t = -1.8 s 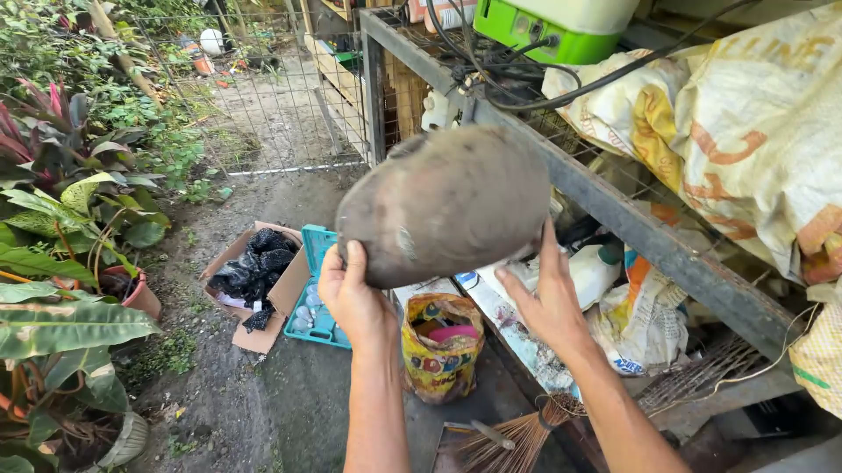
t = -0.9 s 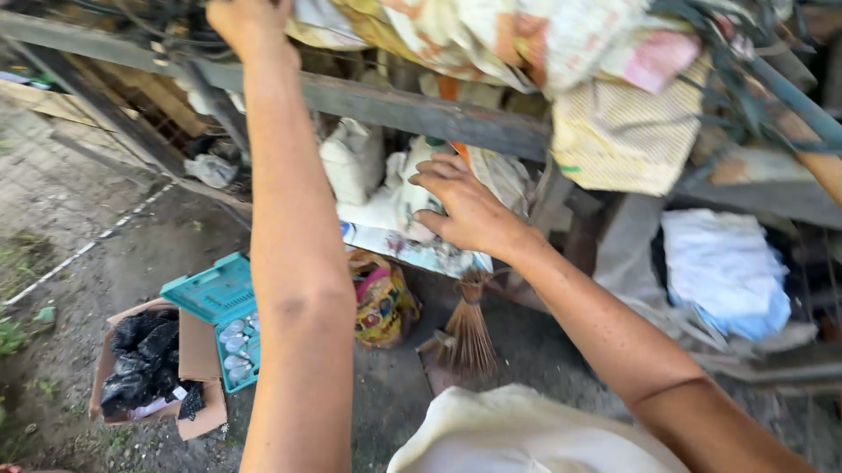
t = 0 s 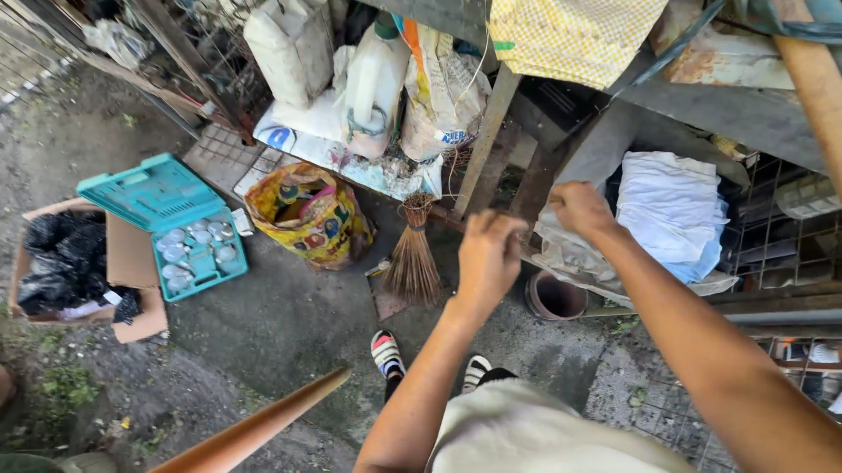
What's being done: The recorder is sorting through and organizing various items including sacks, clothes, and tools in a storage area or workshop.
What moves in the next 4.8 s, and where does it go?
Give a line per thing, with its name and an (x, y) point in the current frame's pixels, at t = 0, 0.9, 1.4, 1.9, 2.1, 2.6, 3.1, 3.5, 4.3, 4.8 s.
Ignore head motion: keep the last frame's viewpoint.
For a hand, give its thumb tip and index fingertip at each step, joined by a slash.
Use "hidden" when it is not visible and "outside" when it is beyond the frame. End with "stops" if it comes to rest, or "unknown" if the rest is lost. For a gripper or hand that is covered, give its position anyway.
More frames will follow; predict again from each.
white cloth: (667, 204) (667, 204) (667, 204) (685, 176) (691, 182) (721, 168) (746, 134) (734, 147) (702, 173) (705, 154)
light blue cloth: (697, 260) (697, 260) (697, 260) (697, 260) (697, 260) (699, 251) (732, 228) (722, 236) (715, 229) (695, 228)
translucent gray plastic bag: (585, 210) (598, 158) (611, 155) (621, 163) (622, 163) (644, 149) (621, 161) (650, 148) (632, 138) (617, 149)
black leather bag: hidden hidden hidden (627, 182) (627, 182) (661, 177) (696, 171) hidden hidden (662, 178)
left hand: (512, 235)/(521, 226) (570, 243)/(578, 231) (589, 239)/(580, 196) (570, 223)/(559, 208) (571, 232)/(556, 219) (650, 232)/(664, 216) (595, 209)/(550, 178) (710, 241)/(685, 198) (633, 232)/(628, 195) (622, 191)/(560, 165)
right hand: (550, 206)/(546, 200) (586, 202)/(575, 195) (603, 218)/(603, 207) (616, 216)/(663, 183) (614, 215)/(685, 186) (691, 196)/(701, 188) (744, 176)/(766, 169) (729, 186)/(753, 181) (656, 202)/(700, 170) (688, 201)/(729, 186)

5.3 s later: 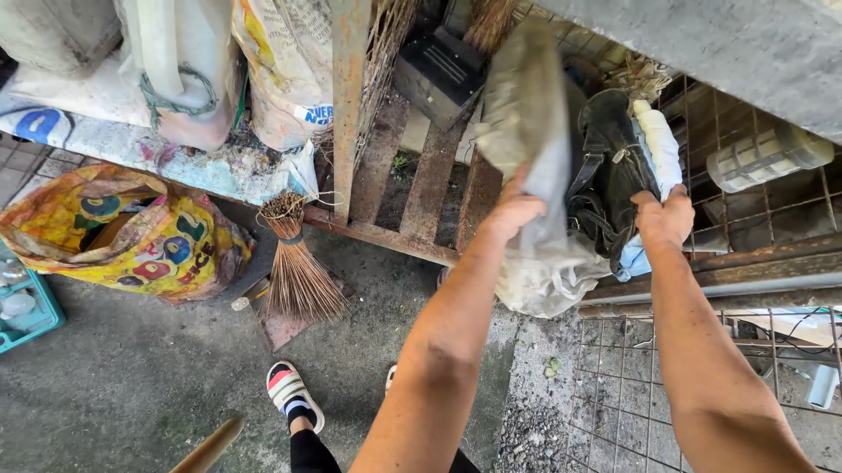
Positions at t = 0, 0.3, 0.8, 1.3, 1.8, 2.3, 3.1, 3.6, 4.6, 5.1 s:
white cloth: (659, 147) (655, 152) (577, 171) (592, 137) (573, 161) (675, 138) (561, 159) (598, 130) (538, 179) (531, 185)
light blue cloth: (634, 255) (618, 260) (583, 250) (567, 219) (567, 219) (633, 226) (563, 243) (571, 200) (515, 267) (515, 267)
translucent gray plastic bag: (530, 171) (529, 180) (506, 163) (493, 176) (491, 171) (507, 178) (487, 190) (475, 184) (449, 176) (419, 224)
black leather bag: (608, 171) (599, 174) (561, 182) (527, 189) (527, 189) (604, 164) (516, 204) (489, 186) stops
left hand: (538, 210)/(518, 159) (517, 208)/(504, 166) (526, 222)/(523, 169) (471, 226)/(480, 188) (476, 231)/(483, 190) (484, 231)/(477, 189) (457, 218)/(454, 211) (490, 248)/(485, 179) (472, 228)/(477, 195) (456, 248)/(453, 210)
right hand: (635, 196)/(656, 198) (608, 199)/(649, 196) (554, 219)/(566, 190) (608, 182)/(622, 171) (549, 196)/(576, 182) (656, 186)/(678, 181) (572, 203)/(573, 173) (628, 160)/(628, 151) (545, 199)/(553, 182) (542, 182)/(539, 181)

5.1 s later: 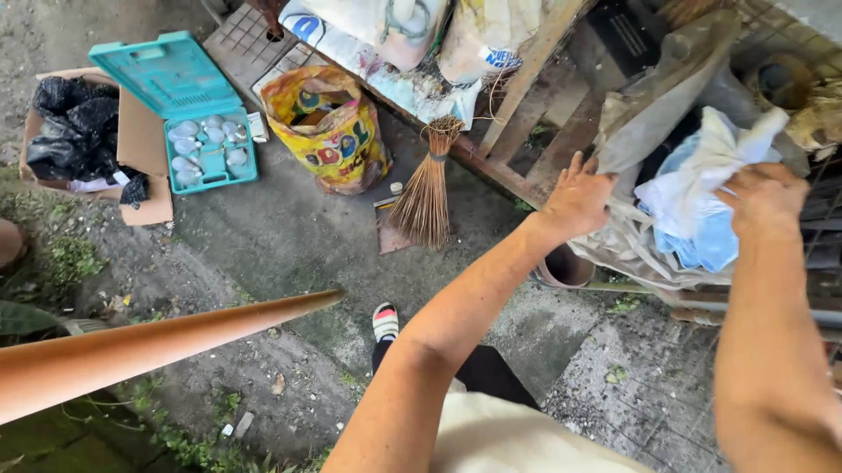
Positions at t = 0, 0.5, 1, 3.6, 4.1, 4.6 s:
white cloth: (710, 171) (482, 253) (496, 151) (506, 153) (510, 195) (486, 206)
translucent gray plastic bag: (645, 145) outside stops
left hand: (605, 210)/(615, 172) (520, 203)/(521, 194) (379, 52)/(380, 59) (380, 54)/(370, 23) (398, 12)/outside unknown
right hand: (725, 171)/(720, 169) (575, 206)/(580, 169) (659, 190)/(643, 172) unknown

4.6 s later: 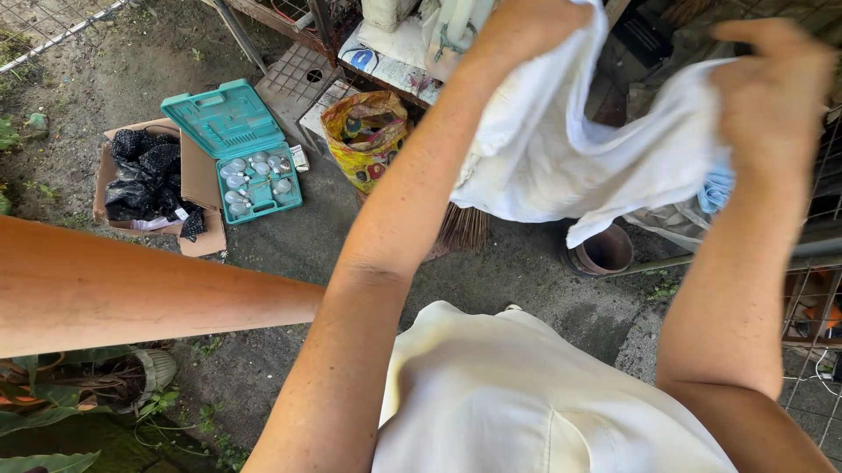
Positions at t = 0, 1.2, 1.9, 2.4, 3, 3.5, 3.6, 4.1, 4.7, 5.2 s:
white cloth: (592, 151) (556, 165) (827, 125) (782, 154) (765, 163) (822, 121) stops
translucent gray plastic bag: (674, 221) (674, 221) (756, 157) (729, 142) (721, 176) (706, 169) stops
right hand: (725, 88)/(720, 43) (592, 173)/(582, 169) outside (685, 217)/(734, 169) (712, 169)/(741, 152) (837, 128)/outside outside outside outside outside

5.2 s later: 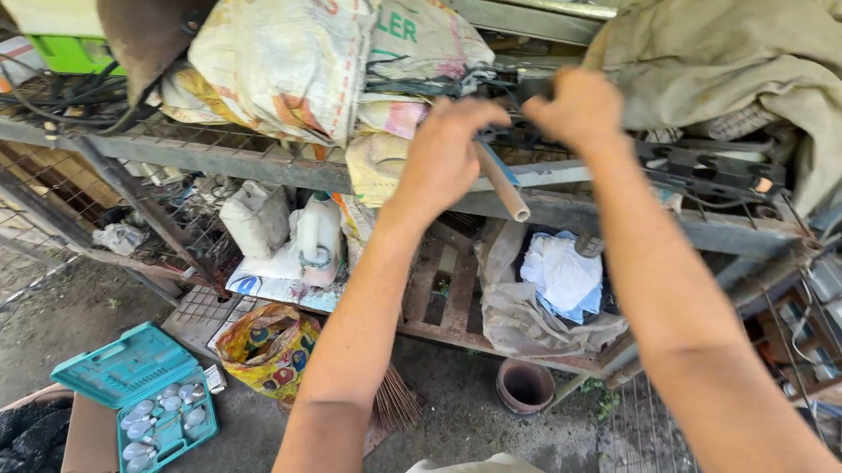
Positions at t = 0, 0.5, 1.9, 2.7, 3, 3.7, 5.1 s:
tan pipe: (500, 184) (500, 184) (500, 184) (542, 117) (575, 81) (528, 164) (528, 164)
dark green straps: (454, 87) (470, 88) (437, 79) (440, 89) (437, 85) (531, 101) (478, 98)
large khaki garment: (724, 66) (724, 66) (724, 66) (724, 66) (724, 66) (724, 66) (798, 85)
left hand: (467, 150)/(505, 126) (580, 138)/(589, 120) (526, 69)/(527, 53) (531, 136)/(519, 128) (548, 114)/(546, 106) (520, 102)/(523, 89) (722, 37)/(767, 22)
right hand: (537, 104)/(566, 95) (624, 173)/(627, 137) (645, 128)/(654, 103) (634, 83)/(639, 81) (581, 155)/(574, 118) (597, 156)/(602, 117) (824, 11)/outside

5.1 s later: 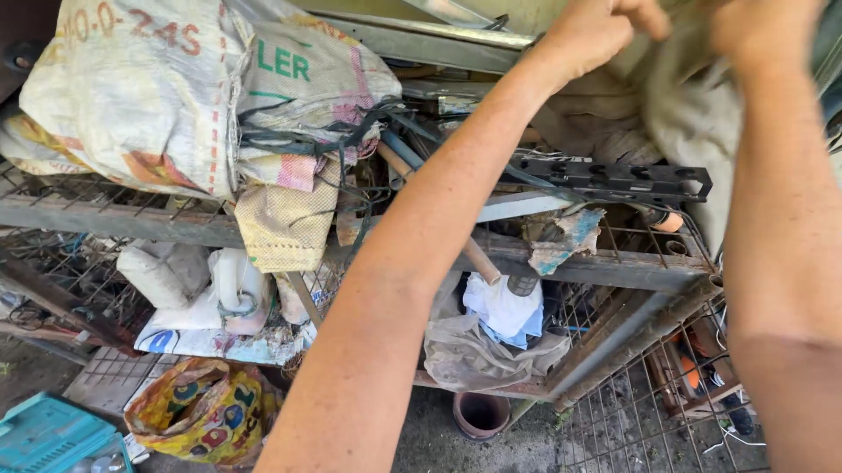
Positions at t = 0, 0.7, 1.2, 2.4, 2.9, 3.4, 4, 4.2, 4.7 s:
large khaki garment: (697, 105) (786, 91) hidden hidden hidden outside (654, 124) (707, 133) hidden
dark gray-brown cloth: (592, 118) (598, 99) (622, 79) (670, 90) (739, 81) outside (562, 108) (554, 100) (497, 151)
left hand: (625, 52)/(665, 38) (626, 99)/(640, 80) (708, 98)/(711, 73) (788, 106)/(766, 3) (804, 7)/(812, 13) outside (560, 127)/(550, 122) (539, 157)/(537, 141) (409, 149)/(420, 130)
right hand: (716, 21)/(720, 9) outside unknown

